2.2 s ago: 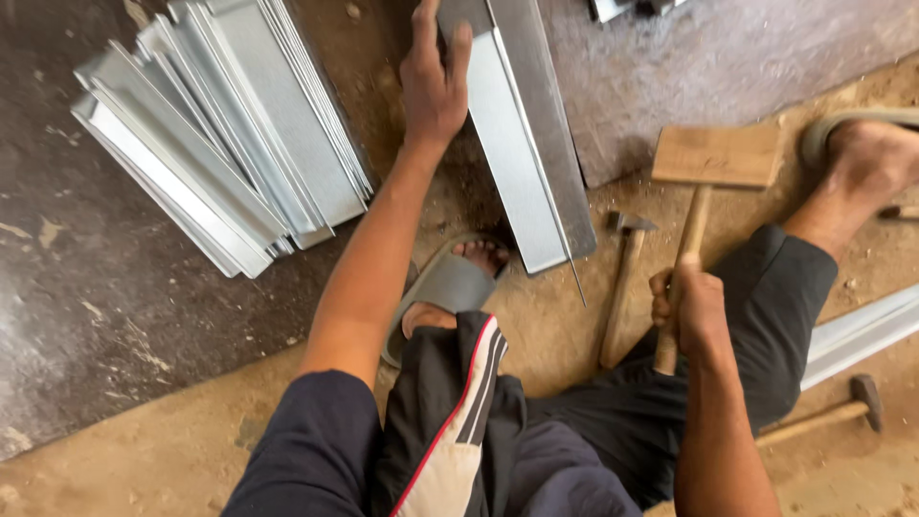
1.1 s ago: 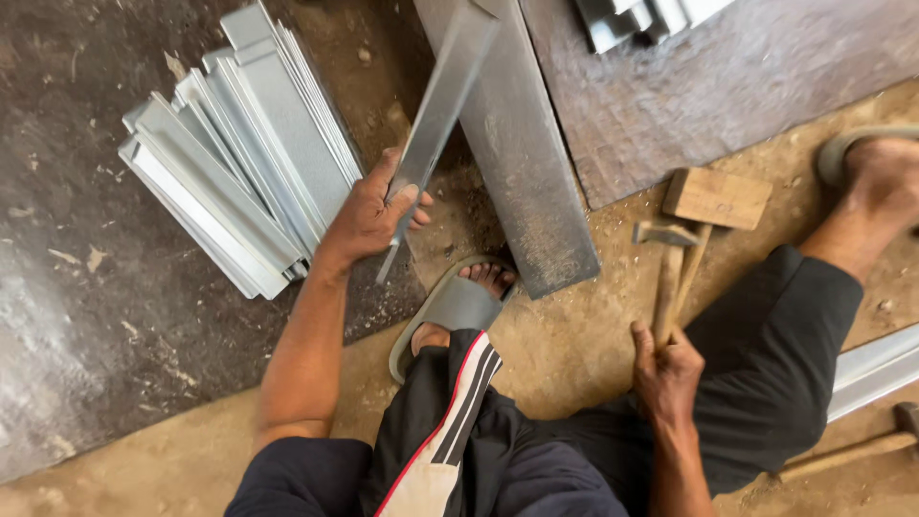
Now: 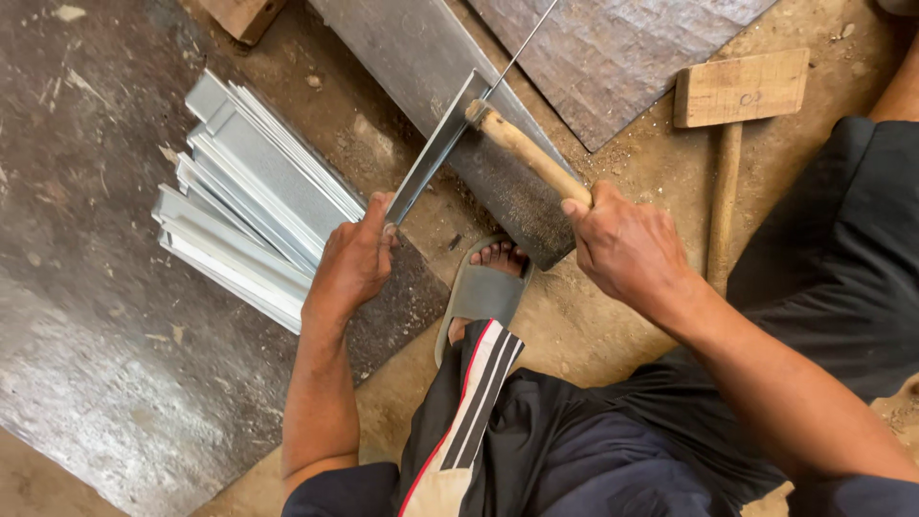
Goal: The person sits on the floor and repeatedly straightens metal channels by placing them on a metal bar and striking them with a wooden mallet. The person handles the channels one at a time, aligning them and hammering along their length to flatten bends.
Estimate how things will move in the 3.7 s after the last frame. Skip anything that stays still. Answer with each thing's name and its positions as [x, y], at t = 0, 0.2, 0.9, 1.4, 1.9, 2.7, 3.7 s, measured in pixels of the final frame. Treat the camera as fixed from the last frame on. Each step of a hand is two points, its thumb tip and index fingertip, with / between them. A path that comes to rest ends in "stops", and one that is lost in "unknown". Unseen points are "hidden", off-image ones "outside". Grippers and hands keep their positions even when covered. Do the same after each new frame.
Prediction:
small metal hammer with wooden handle: [528, 154] [531, 150] [537, 135] [533, 129] [527, 134] [641, 138] [661, 199]
galvanized metal channel: [435, 149] [434, 148] [426, 145] [427, 142] [428, 139] [423, 145] [582, 110]
thin metal rod: [498, 82] [493, 86] [489, 80] [491, 72] [485, 72] [478, 54] outside
left hand: [387, 233]/[397, 193] [385, 231]/[395, 193] [384, 229]/[392, 193] [385, 221]/[389, 194] [385, 221]/[386, 189] [398, 220]/[398, 196] [591, 141]/[602, 112]
right hand: [566, 211]/[598, 218] [569, 210]/[599, 220] [571, 191]/[604, 205] [572, 181]/[601, 196] [560, 194]/[591, 208] [637, 208]/[634, 243] [618, 190]/[620, 202]

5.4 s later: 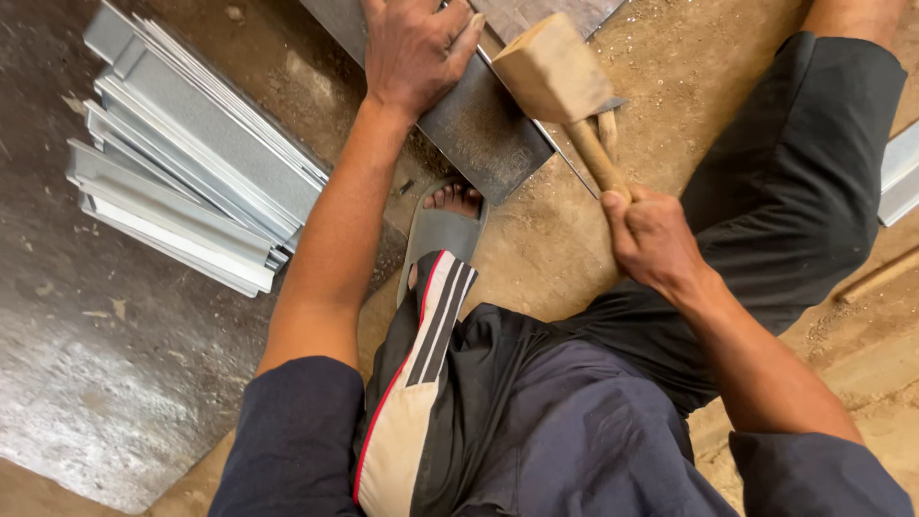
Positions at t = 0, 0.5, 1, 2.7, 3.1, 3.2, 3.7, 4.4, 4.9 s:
wooden mallet: [572, 112] [591, 160] [597, 150] [545, 12] [623, 38] [545, 41] [597, 103] [599, 23] outside
galvanized metal channel: [474, 108] [473, 110] [473, 112] [466, 91] [470, 94] [470, 97] [463, 89] [452, 77] [458, 78]
thin metal rod: [495, 40] [490, 48] [485, 56] outside [463, 4] [459, 1] outside outside outside
right hand: [608, 203]/[622, 233] [624, 238]/[627, 256] [620, 236]/[624, 262] [587, 142]/[596, 182] [606, 143]/[594, 167] [591, 162]/[601, 193] [627, 193]/[642, 221] [629, 155]/[627, 196] [581, 96]/[586, 146]

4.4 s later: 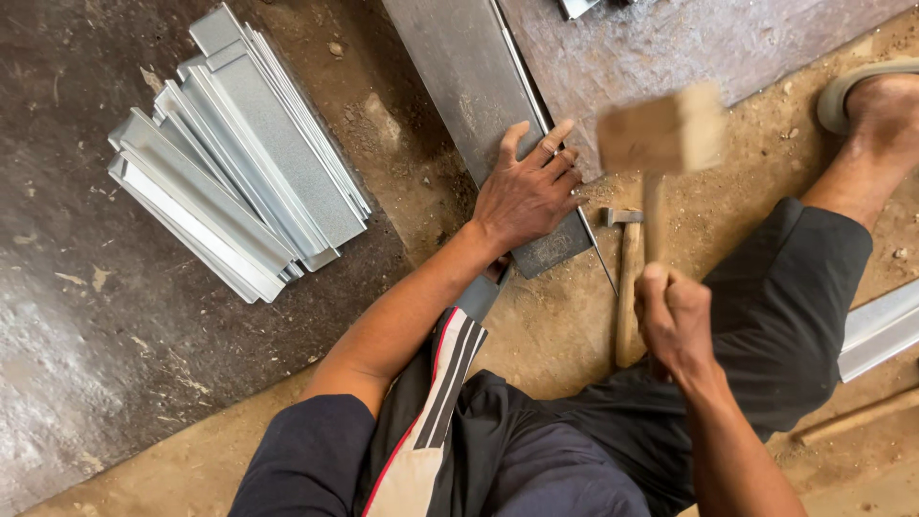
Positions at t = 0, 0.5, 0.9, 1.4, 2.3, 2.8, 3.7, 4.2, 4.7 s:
wooden mallet: [656, 164] [718, 113] [584, 80] [662, 58] [582, 111] [592, 162] [632, 211] [650, 274] [706, 209]
galvanized metal channel: [520, 165] [524, 167] [517, 152] [523, 157] [532, 173] [529, 188] [525, 187] hidden hidden
thin metal rod: [523, 72] [527, 75] [518, 55] [523, 68] [519, 58] [532, 97] [549, 135] hidden hidden
left hand: [582, 197]/[571, 175] [575, 190]/[570, 185] [581, 186]/[576, 175] [578, 188]/[573, 179] [596, 239]/[596, 233] [589, 229]/[592, 223] [548, 97]/[530, 104] unknown
right hand: [654, 271]/[643, 304] [638, 219]/[627, 257] [620, 198]/[622, 231] [618, 170]/[608, 206] [614, 216]/[625, 249] [632, 258]/[636, 286] [650, 300]/[648, 317] [656, 336]/[653, 353] [636, 310]/[643, 313]

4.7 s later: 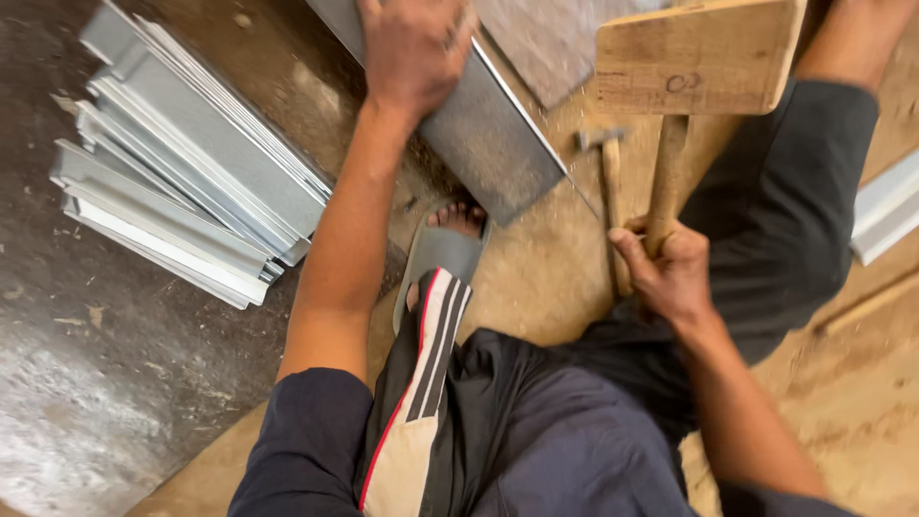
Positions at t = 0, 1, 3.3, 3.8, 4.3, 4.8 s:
wooden mallet: [678, 103] [547, 57] [538, 121] [684, 43] [673, 86] [673, 86]
galvanized metal channel: hidden [413, 97] hidden [380, 62] [402, 87] [564, 218]
thin metal rod: hidden outside hidden outside [333, 77] [440, 113]
right hand: [622, 231]/[630, 233] [540, 185]/[551, 200] [578, 223]/[586, 240] [652, 157]/[657, 181] [469, 223]/[483, 183] [599, 300]/[609, 259]

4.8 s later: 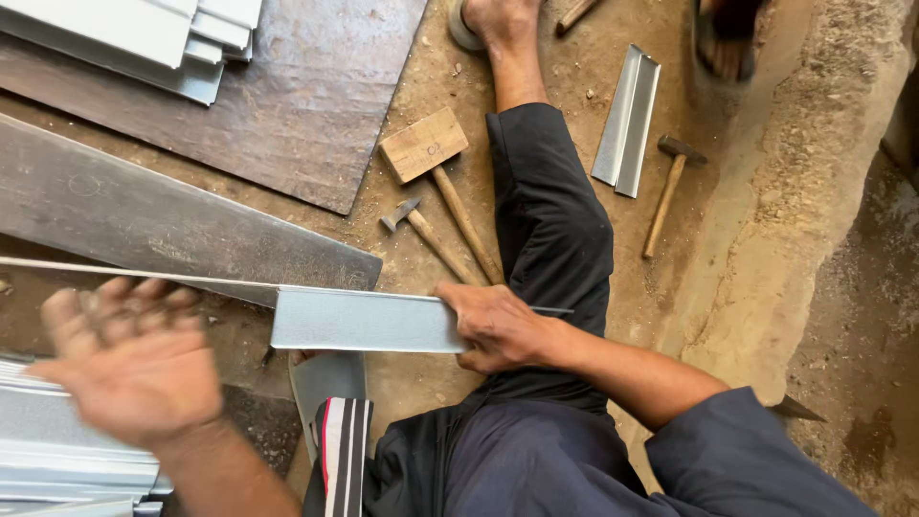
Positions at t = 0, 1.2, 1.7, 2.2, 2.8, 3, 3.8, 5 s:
wooden mallet: [434, 167] [434, 167] [434, 167] [434, 167] [434, 167] [434, 167] [434, 167] [348, 231]
galvanized metal channel: [373, 320] [651, 147] hidden hidden [553, 187] stops
thin metal rod: [237, 283] [254, 387] [183, 348] [198, 239] [236, 203] [231, 192] [134, 199] hidden
galvanized metal channel: outside outside outside outside outside [142, 270] [160, 255] hidden
left hand: [27, 363]/[66, 327] outside outside/[10, 356] outside outside [147, 263]/[69, 288] [161, 212]/[87, 211] unknown
right hand: [464, 353]/[449, 318] [613, 165]/[659, 155] [433, 326]/[454, 334] [415, 302]/[430, 313] [444, 300]/[461, 317] [438, 303]/[453, 318] [387, 310]/[403, 317] [421, 301]/[441, 316]

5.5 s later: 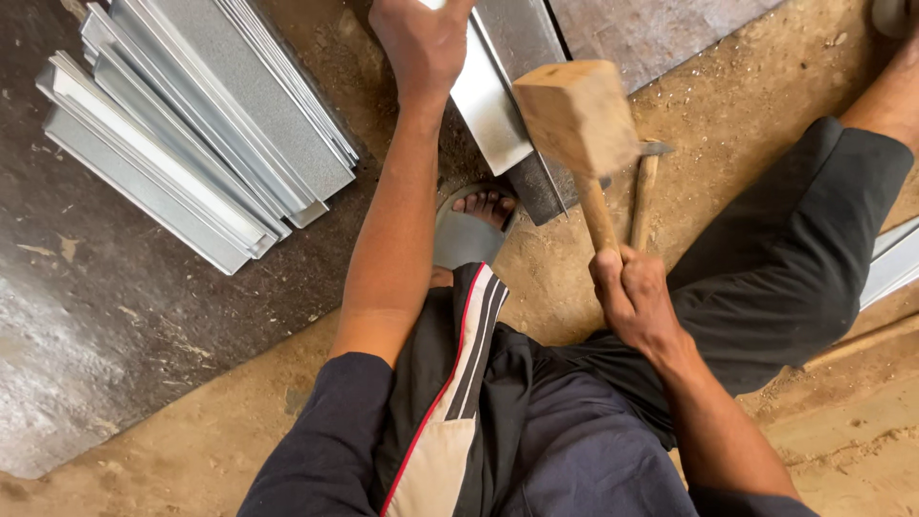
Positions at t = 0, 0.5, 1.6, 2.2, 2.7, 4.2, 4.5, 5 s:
wooden mallet: [583, 158] [571, 118] [570, 158] [557, 129] [572, 165] outside outside outside
thin metal rod: hidden [473, 21] [482, 36] [470, 3] [496, 57] outside outside outside
galvanized metal channel: hidden [465, 63] [464, 68] [455, 64] [466, 85] [449, 77] [455, 76] [444, 80]
right hand: [603, 254]/[603, 285] [592, 227]/[593, 267] [596, 254]/[598, 289] [576, 238]/[587, 285] [589, 253]/[595, 263] [554, 94]/[556, 150] [552, 81]/[558, 144] [562, 134]/[578, 182]

